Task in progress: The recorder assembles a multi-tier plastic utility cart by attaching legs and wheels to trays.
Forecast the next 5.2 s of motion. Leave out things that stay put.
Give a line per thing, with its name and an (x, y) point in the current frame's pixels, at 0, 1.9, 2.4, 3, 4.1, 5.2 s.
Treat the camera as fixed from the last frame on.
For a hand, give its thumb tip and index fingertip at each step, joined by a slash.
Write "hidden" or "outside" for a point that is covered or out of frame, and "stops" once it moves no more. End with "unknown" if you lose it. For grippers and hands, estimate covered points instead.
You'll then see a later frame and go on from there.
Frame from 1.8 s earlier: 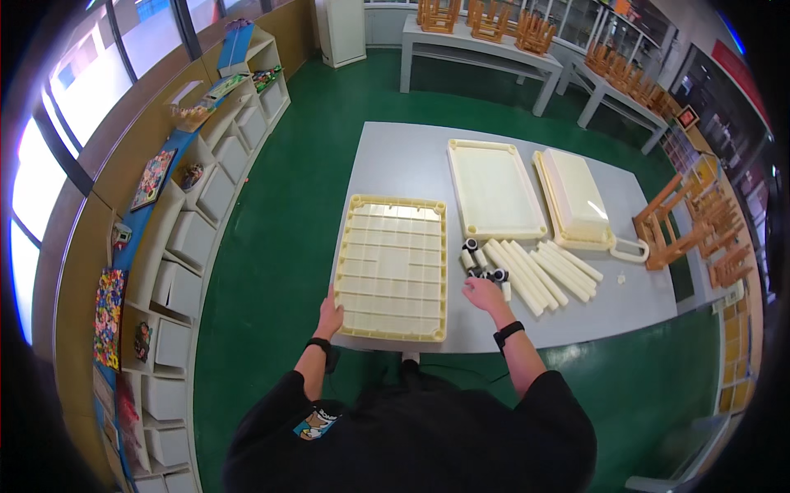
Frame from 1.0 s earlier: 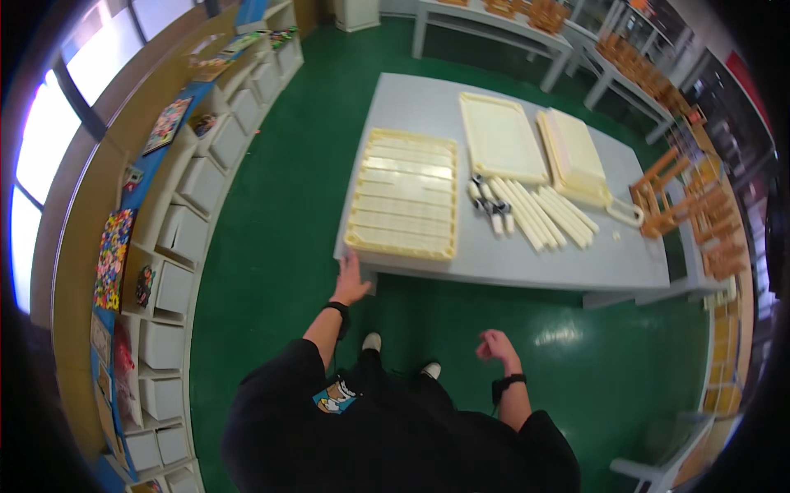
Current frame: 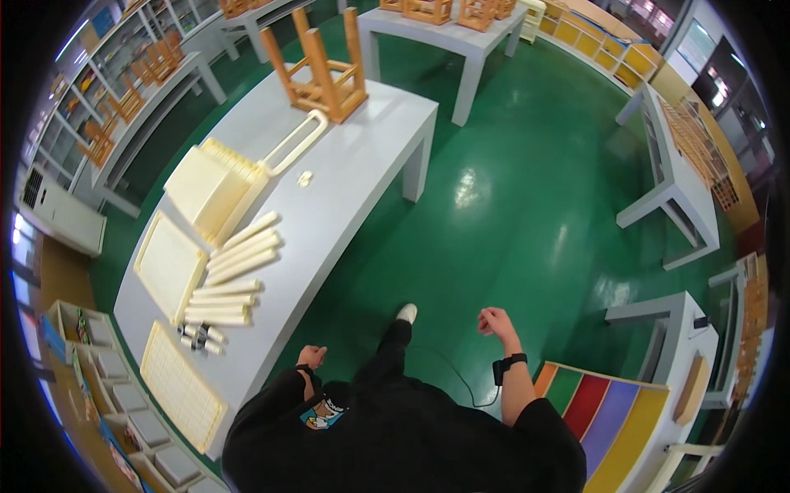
left hand: (325, 345)/(321, 357) (514, 340)/(514, 338) (565, 357)/(562, 354) (532, 432)/(528, 428) outside outside
right hand: (483, 307)/(480, 315) (646, 101)/(660, 116) (728, 356)/(730, 339) outside outside unknown

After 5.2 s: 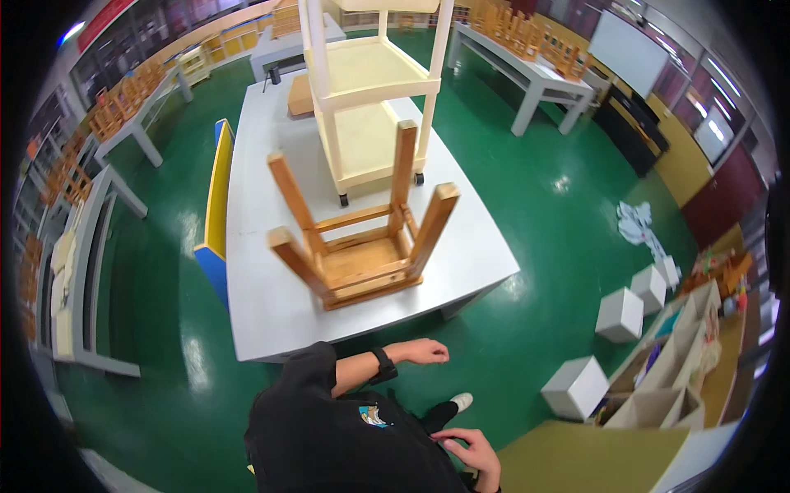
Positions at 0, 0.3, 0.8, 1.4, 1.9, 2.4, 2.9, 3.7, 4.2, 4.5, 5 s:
cream three-tier utility cart: (370, 89) (370, 89) (370, 89) (370, 89) (370, 89) (370, 89) (352, 82) (334, 76) (323, 68) (332, 70) (332, 73)
left hand: (445, 357)/(445, 357) (465, 344)/(459, 343) (510, 257)/(507, 267) (461, 128)/(457, 129) (429, 66)/(425, 67) outside outside outside outside outside outside
right hand: (443, 442)/(435, 435) (562, 333)/(554, 335) (563, 193)/(557, 196) (464, 48)/(461, 51) outside outside outside outside outside outside outside

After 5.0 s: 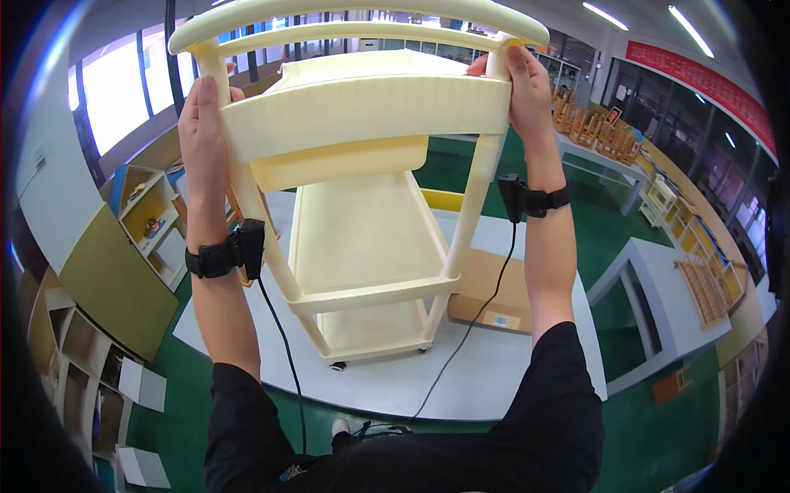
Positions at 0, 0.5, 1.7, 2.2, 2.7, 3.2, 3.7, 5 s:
cream three-tier utility cart: (368, 222) (368, 226) (359, 226) (356, 228) (348, 224) (356, 220) (356, 217) (369, 224)
cream cart push handle: (364, 12) (350, 24) (311, 26) (242, 35) (315, 29) (352, 24) (365, 21) (388, 4)
left hand: (207, 77)/(233, 68) (201, 71)/(228, 64) (501, 169)/(488, 168) (506, 167)/(491, 171) (484, 130)/(466, 127) (516, 92)/(472, 80) (528, 102)/(485, 87) (211, 41)/(244, 62)
right hand: (519, 45)/(483, 45) (531, 35)/(485, 43) (524, 40)/(486, 47) (530, 41)/(491, 34) (491, 29)/(485, 21) (488, 13)/(495, 15) outside outside/(488, 20)

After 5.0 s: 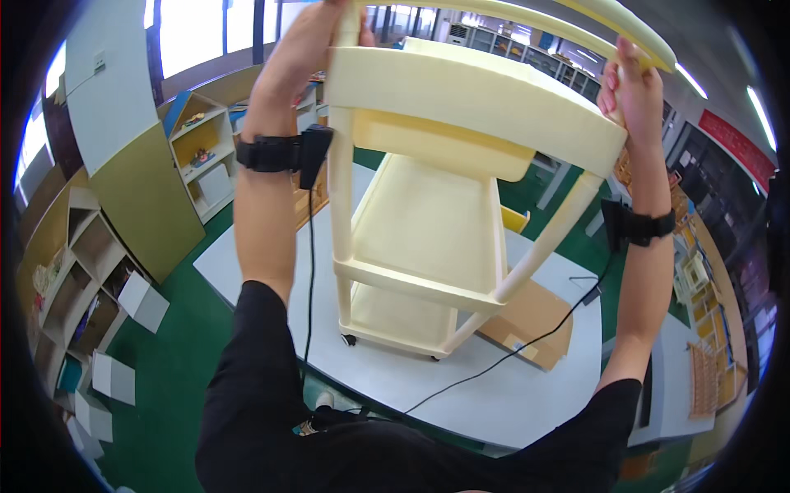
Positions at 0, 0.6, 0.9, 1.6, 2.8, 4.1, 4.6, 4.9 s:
cream three-tier utility cart: (432, 216) (426, 216) (439, 221) (418, 232) (426, 220) (364, 196) (378, 203) (378, 203)
cream cart push handle: (531, 12) (570, 26) (597, 329) (567, 417) hidden hidden hidden (542, 391)
left hand: outside/(368, 16) outside outside/(357, 5) (311, 136)/(305, 111) (308, 95)/(338, 86) (348, 101)/(377, 92) (370, 139)/(386, 120) (351, 143)/(352, 142)
right hand: (623, 37)/(613, 62) (622, 35)/(610, 53) (659, 57)/(636, 72) (555, 437)/(545, 434) (573, 229)/(574, 222) (361, 71)/(391, 3) (386, 100)/(415, 40) (559, 217)/(592, 203)

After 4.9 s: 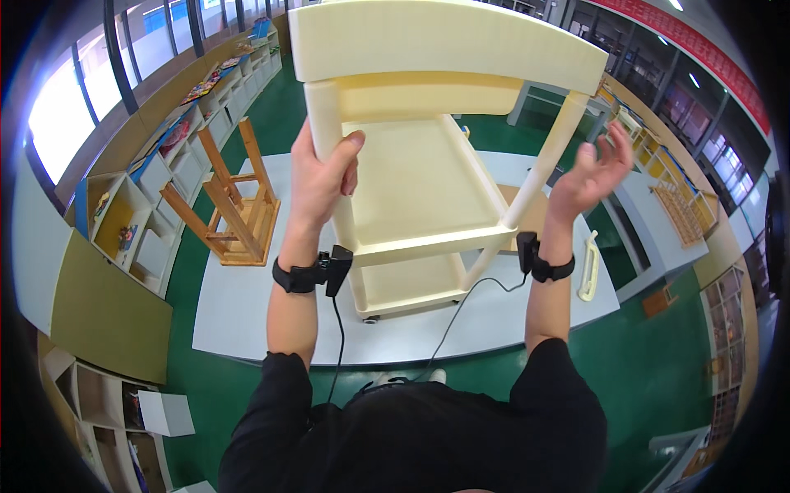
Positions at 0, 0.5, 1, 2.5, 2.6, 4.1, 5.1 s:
cream three-tier utility cart: (413, 179) (374, 182) (379, 203) (365, 195) (364, 198) (396, 171) (403, 185)
small cream hook plug: hidden hidden hidden (623, 76) (623, 76) (580, 31) hidden
left hand: (357, 128)/(348, 126) (256, 112)/(257, 95) (210, 196)/(214, 181) (224, 88)/(168, 54) (225, 79)/(170, 39) (475, 94)/(511, 36) (337, 87)/(292, 25)
right hand: (585, 137)/(603, 120) (476, 168)/(452, 157) (537, 128)/(539, 117) (579, 140)/(542, 136) (579, 141)/(542, 137) (608, 7)/outside (505, 5)/(503, 24)

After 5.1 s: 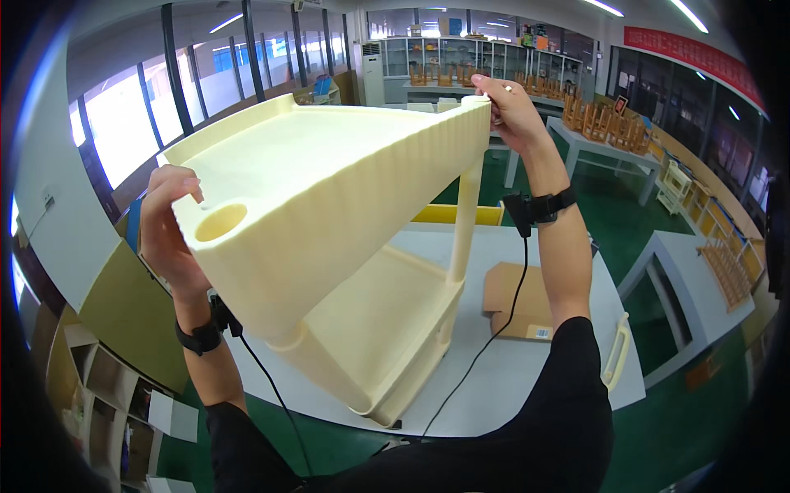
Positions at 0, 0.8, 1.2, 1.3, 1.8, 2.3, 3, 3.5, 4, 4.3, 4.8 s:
cream three-tier utility cart: (364, 277) (371, 276) (386, 280) (374, 289) (381, 306) (384, 316) (388, 307) (380, 321) (356, 309) (353, 317) (348, 311)
left hand: (238, 215)/(192, 179) (231, 205)/(205, 160) (217, 217)/(184, 153) (192, 243)/(172, 200) (240, 306)/(181, 246) (205, 243)/(189, 171) (176, 147)/(209, 168) (188, 135)/(200, 126) (121, 135)/(119, 123) (148, 135)/(146, 126) (106, 190)/(124, 172)
right hand: (479, 72)/(481, 94) (552, 303)/(547, 309) (546, 382)/(553, 377) (549, 380)/(557, 373) (503, 203)/(485, 196) (477, 133)/(452, 135) (481, 125)/(456, 127) (470, 116)/(470, 56) (444, 102)/(458, 40) (444, 143)/(456, 60) (400, 200)/(416, 99)

